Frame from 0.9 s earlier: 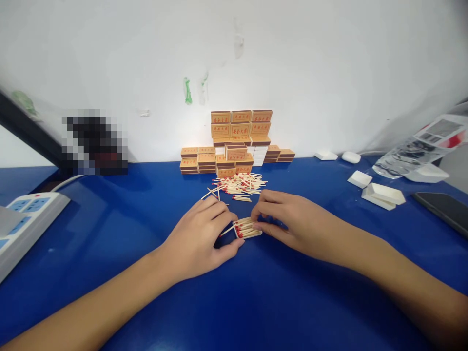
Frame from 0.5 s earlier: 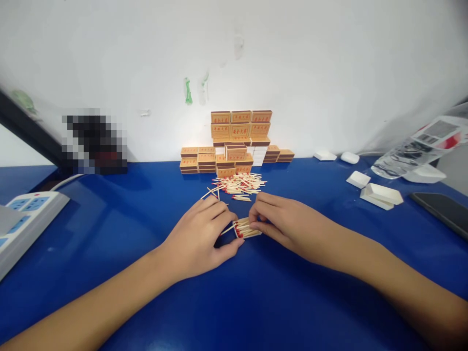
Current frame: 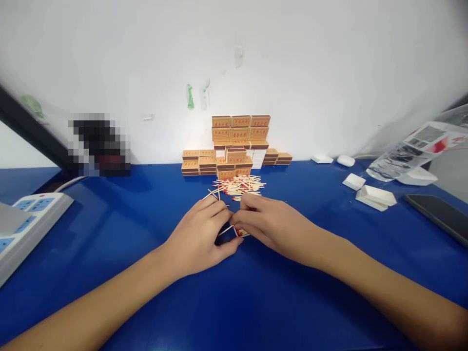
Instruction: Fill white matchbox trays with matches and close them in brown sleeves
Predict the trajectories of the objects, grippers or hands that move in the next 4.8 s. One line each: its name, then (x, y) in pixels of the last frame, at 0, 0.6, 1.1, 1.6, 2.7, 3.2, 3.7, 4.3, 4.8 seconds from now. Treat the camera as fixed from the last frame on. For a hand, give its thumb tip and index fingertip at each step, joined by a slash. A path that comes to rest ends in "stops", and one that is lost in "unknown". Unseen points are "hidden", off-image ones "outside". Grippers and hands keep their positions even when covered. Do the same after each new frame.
red-tipped wooden match: (227, 229) (232, 223) (230, 224) (238, 221) hidden hidden hidden hidden hidden
red-tipped wooden match: hidden hidden hidden hidden (243, 207) (249, 209) (240, 222) hidden hidden
left hand: (239, 235)/(231, 230) (238, 234)/(231, 229) (228, 223)/(224, 229) (237, 220)/(239, 224) (242, 240)/(239, 226) (241, 238)/(237, 224) (240, 237)/(235, 224) (242, 238)/(238, 225) (242, 238)/(239, 224)
right hand: (239, 223)/(240, 231) (239, 222)/(241, 224) (239, 225)/(242, 227) (254, 210)/(254, 215) (248, 205)/(252, 209) (253, 206)/(257, 213) (252, 216)/(251, 222) (249, 225)/(254, 230) (254, 210)/(260, 216)

